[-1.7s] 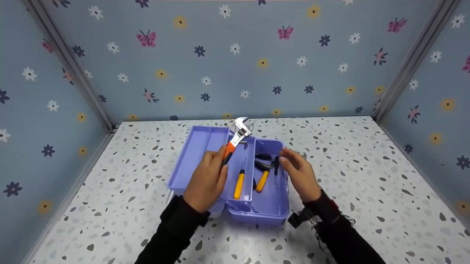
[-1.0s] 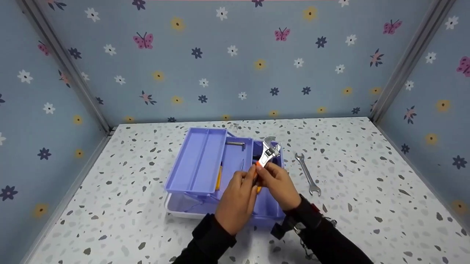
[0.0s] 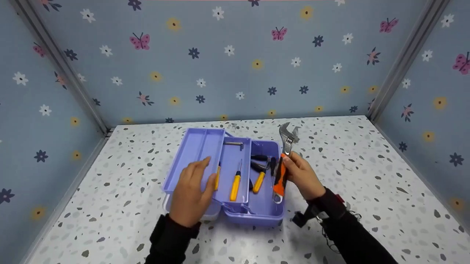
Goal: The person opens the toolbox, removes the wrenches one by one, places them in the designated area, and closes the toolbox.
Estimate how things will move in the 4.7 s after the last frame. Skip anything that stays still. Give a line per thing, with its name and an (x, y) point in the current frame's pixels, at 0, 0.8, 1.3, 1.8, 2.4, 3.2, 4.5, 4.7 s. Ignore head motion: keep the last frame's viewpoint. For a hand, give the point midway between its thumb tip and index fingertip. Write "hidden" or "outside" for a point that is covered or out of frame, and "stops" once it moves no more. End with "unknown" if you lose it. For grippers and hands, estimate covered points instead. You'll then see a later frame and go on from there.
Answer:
adjustable wrench with orange and black handle: (283, 163) (321, 156) (329, 156) (333, 166) (334, 169) stops
left hand: (208, 163) (164, 162) (167, 166) (168, 167) (168, 166) (168, 167) (167, 166) (158, 165)
right hand: (279, 158) (311, 148) (322, 151) (324, 161) (325, 165) (325, 166) (271, 170) (271, 169)

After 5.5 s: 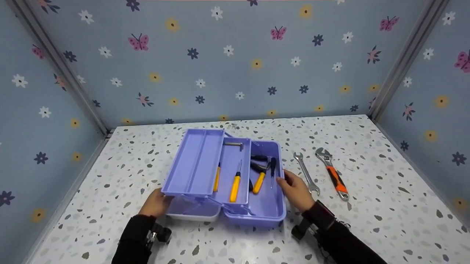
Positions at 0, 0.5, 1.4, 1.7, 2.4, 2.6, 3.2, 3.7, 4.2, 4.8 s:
purple toolbox with white lid: (231, 178) (231, 177) (237, 173) (242, 173) (252, 174) (252, 174) (255, 175) stops
left hand: (172, 186) (168, 180) (183, 152) (197, 149) (244, 163) (258, 171) (275, 187) stops
right hand: (272, 170) (272, 170) (272, 171) (272, 170) (274, 169) (275, 169) (276, 169) (277, 169) (271, 175) (281, 174)

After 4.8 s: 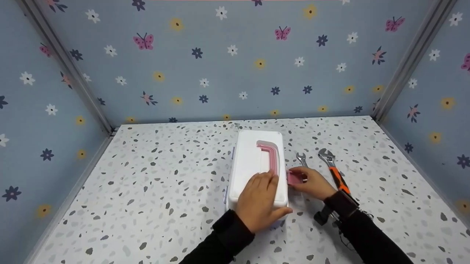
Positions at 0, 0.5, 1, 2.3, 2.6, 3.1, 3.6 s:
right hand: (284, 174) (287, 167) (281, 163) (278, 167) stops

